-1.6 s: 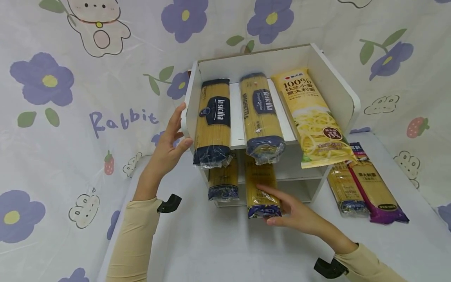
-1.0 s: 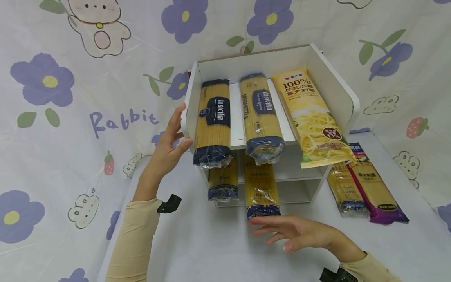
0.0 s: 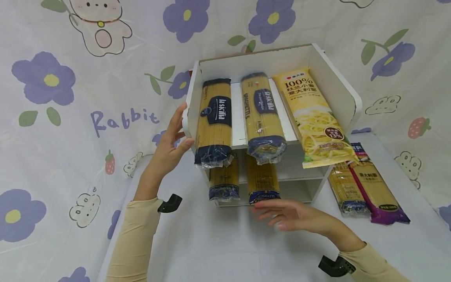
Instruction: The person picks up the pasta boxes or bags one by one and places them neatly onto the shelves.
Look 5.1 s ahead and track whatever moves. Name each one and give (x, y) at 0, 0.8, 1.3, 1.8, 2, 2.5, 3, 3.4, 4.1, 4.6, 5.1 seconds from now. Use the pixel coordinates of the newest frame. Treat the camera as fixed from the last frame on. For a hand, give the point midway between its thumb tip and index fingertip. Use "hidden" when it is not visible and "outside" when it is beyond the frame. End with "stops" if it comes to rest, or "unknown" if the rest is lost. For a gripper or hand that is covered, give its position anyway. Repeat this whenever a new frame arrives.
spaghetti bag with navy patterned ends: (344, 177) (344, 177) (344, 177) (342, 179) (342, 178) (343, 177) (355, 162) (394, 117) (349, 134) (289, 180) (279, 193)
right hand: (267, 205) (342, 165) (335, 177) (329, 177) (328, 177) (330, 175) (345, 165) (376, 144) (349, 172) (313, 194) (298, 198)

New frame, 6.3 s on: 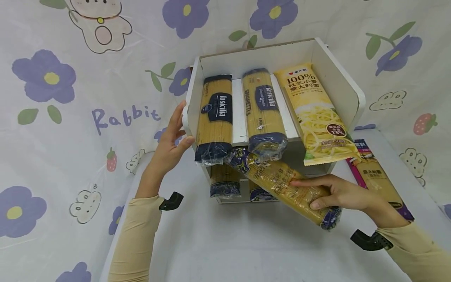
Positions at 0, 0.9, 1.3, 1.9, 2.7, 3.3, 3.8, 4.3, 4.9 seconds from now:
spaghetti bag with navy patterned ends: (283, 185) (304, 176) (312, 176) (312, 176) (312, 175) (312, 175) (312, 175) (311, 174) (310, 172)
right hand: (298, 189) (304, 178) (309, 176) (308, 174) (313, 176) (324, 184) (318, 195) (315, 192) (327, 198)

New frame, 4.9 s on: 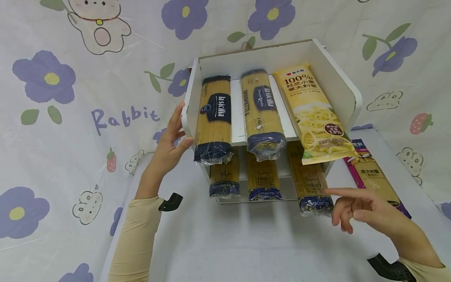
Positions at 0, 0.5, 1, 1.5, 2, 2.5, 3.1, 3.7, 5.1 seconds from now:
right hand: (325, 198) (314, 211) (313, 203) (331, 197) (388, 161) (379, 164) (368, 181) (361, 178) (359, 175)

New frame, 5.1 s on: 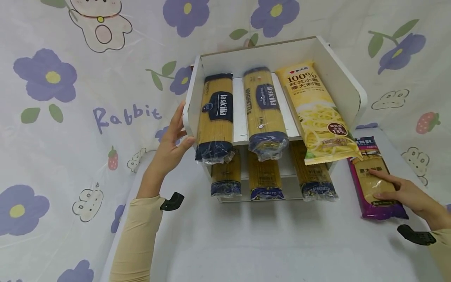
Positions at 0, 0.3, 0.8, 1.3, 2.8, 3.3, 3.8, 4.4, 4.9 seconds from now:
purple pasta bag: (373, 175) (382, 150) (409, 110) (415, 101) (254, 212) (255, 228) (262, 231) (277, 219) (294, 215)
right hand: (363, 174) (369, 160) (386, 140) (387, 142) (284, 210) (278, 222) (284, 223) (289, 219) (294, 212)

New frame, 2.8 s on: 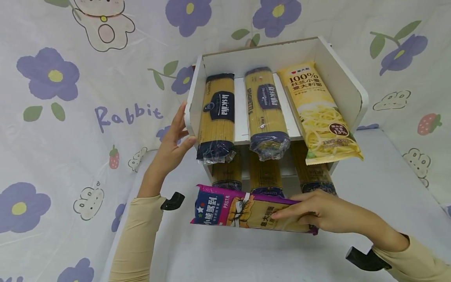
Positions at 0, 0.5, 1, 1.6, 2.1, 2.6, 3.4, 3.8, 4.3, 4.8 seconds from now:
purple pasta bag: (255, 211) (255, 227) (262, 230) (278, 219) (295, 215) (304, 209) (304, 209) (304, 208) (303, 202) (302, 203)
right hand: (285, 210) (279, 222) (284, 222) (290, 219) (294, 212) (302, 209) (300, 211) (303, 222) (301, 216) (305, 214)

